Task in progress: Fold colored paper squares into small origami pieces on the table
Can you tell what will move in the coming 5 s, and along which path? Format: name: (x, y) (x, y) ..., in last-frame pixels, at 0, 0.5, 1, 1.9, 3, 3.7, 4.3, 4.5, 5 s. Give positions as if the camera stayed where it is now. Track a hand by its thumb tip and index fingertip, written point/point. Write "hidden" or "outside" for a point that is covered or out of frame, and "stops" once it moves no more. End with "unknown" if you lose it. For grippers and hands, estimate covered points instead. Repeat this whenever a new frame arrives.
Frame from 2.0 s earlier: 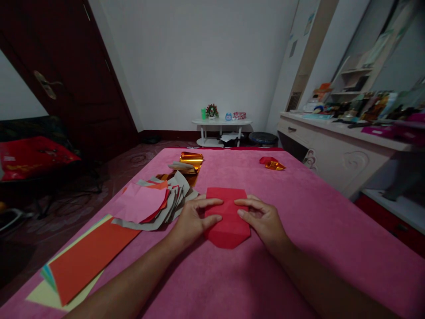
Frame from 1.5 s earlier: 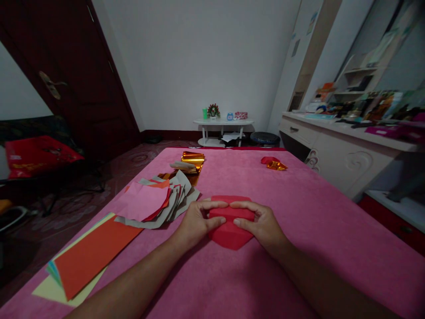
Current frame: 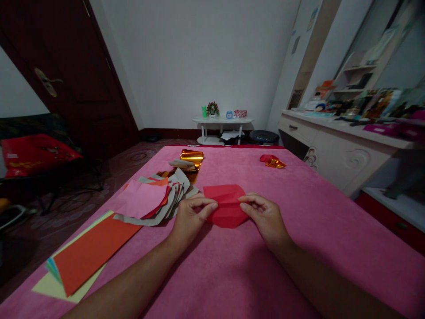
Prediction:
red origami paper square: (227, 206) (228, 208) (230, 207) (229, 204) (230, 207) (230, 212) (229, 211) (230, 211) (230, 217)
left hand: (217, 204)/(219, 206) (219, 208)/(219, 211) (220, 208)/(221, 212) (218, 208)/(217, 200) (224, 213)/(221, 203) (225, 213)/(224, 210) (221, 210)/(219, 209) (220, 208)/(217, 208) (229, 213)/(226, 218)
right hand: (240, 204)/(240, 201) (235, 214)/(232, 195) (237, 209)/(239, 208) (241, 206)/(243, 193) (235, 213)/(237, 212) (233, 216)/(237, 216) (236, 211)/(244, 210) (239, 208)/(249, 203) (236, 210)/(244, 196)

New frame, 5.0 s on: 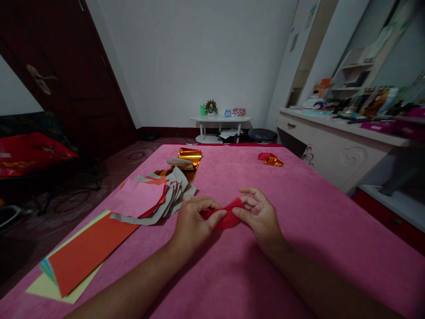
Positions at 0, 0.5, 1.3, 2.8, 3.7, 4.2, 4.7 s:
red origami paper square: (227, 215) (227, 218) (226, 220) (227, 220) (225, 224) (227, 226) (227, 228)
left hand: (226, 211)/(223, 216) (228, 211)/(232, 206) (225, 211)/(234, 205) (225, 209)/(228, 214) (223, 209)/(227, 214) (224, 211)/(228, 216) (225, 213)/(230, 218)
right hand: (233, 208)/(241, 193) (236, 207)/(238, 194) (237, 207)/(235, 210) (235, 204)/(236, 209) (234, 206)/(232, 210) (230, 210)/(234, 212) (232, 210)/(233, 214)

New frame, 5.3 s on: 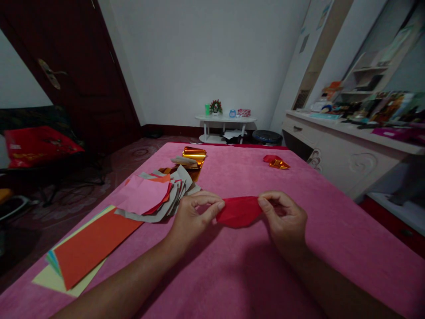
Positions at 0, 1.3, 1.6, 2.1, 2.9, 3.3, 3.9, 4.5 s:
red origami paper square: (239, 211) (240, 209) (239, 214) (239, 214) (240, 212) (236, 227) (236, 231) (234, 229)
left hand: (223, 203)/(226, 210) (222, 206)/(227, 209) (220, 204)/(219, 214) (220, 204)/(216, 217) (220, 204)/(220, 205) (214, 215)/(222, 216) (223, 223)/(235, 220) (212, 219)/(221, 218)
right hand: (260, 199)/(260, 200) (261, 197)/(261, 201) (259, 198)/(260, 202) (259, 199)/(259, 203) (259, 196)/(260, 199) (246, 209)/(249, 215) (248, 213)/(249, 219) (247, 214)/(248, 220)

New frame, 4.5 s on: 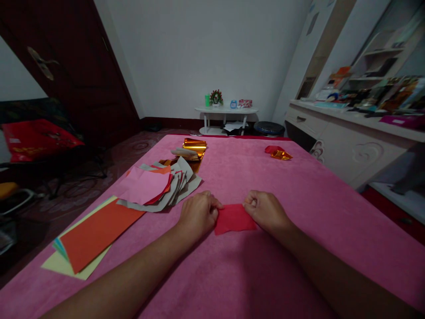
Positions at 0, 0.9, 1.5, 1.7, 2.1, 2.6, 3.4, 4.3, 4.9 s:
red origami paper square: (234, 218) (233, 220) (237, 218) (237, 218) (235, 216) (235, 215) (238, 205) (233, 215) (237, 217)
left hand: (213, 208)/(222, 207) (225, 210)/(222, 213) (225, 209)/(224, 212) (223, 210)/(220, 214) (228, 211)/(223, 201) (226, 205)/(223, 205) (225, 194)/(222, 197) (227, 191)/(224, 185) (240, 205)/(232, 203)
right hand: (248, 203)/(249, 209) (238, 206)/(240, 212) (255, 209)/(251, 215) (255, 209)/(253, 213) (245, 207)/(246, 200) (244, 204)/(248, 205) (251, 188)/(251, 196) (234, 203)/(239, 214) (235, 200)/(241, 213)

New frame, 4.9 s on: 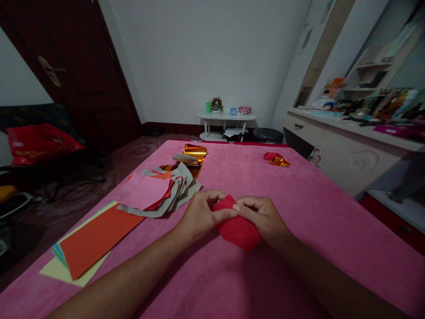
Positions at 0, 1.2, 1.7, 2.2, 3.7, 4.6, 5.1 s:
red origami paper square: (236, 224) (218, 216) (211, 209) (238, 227) (221, 218) (229, 213) (228, 206)
left hand: (238, 212)/(231, 210) (212, 184)/(198, 201) (214, 187)/(209, 201) (235, 212)/(230, 220) (203, 187)/(199, 200) (221, 218)/(227, 213) (220, 208)/(223, 200)
right hand: (234, 207)/(240, 219) (232, 208)/(240, 222) (237, 207)/(237, 194) (241, 204)/(252, 220) (236, 211)/(247, 226) (244, 210)/(248, 216) (241, 207)/(248, 214)

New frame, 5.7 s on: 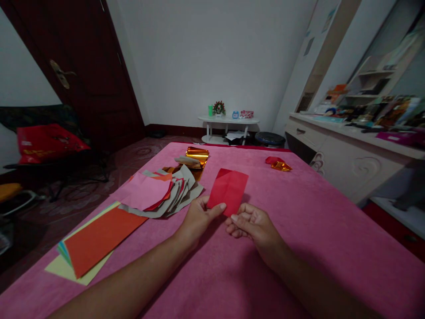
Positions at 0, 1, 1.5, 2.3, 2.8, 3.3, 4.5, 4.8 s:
red origami paper square: (228, 191) (235, 200) (236, 208) (229, 205) (229, 214) (230, 216) (238, 204) (236, 202)
left hand: (229, 204)/(228, 206) (229, 203)/(233, 211) (230, 208)/(229, 205) (217, 195)/(217, 190) (231, 209)/(229, 208) (230, 210)/(229, 204) (219, 196)/(207, 185) (218, 191)/(225, 200)
right hand: (231, 215)/(235, 218) (235, 211)/(234, 212) (238, 216)/(238, 198) (234, 212)/(236, 218) (243, 204)/(243, 200) (240, 208)/(243, 207) (248, 200)/(248, 203) (246, 202)/(245, 200)

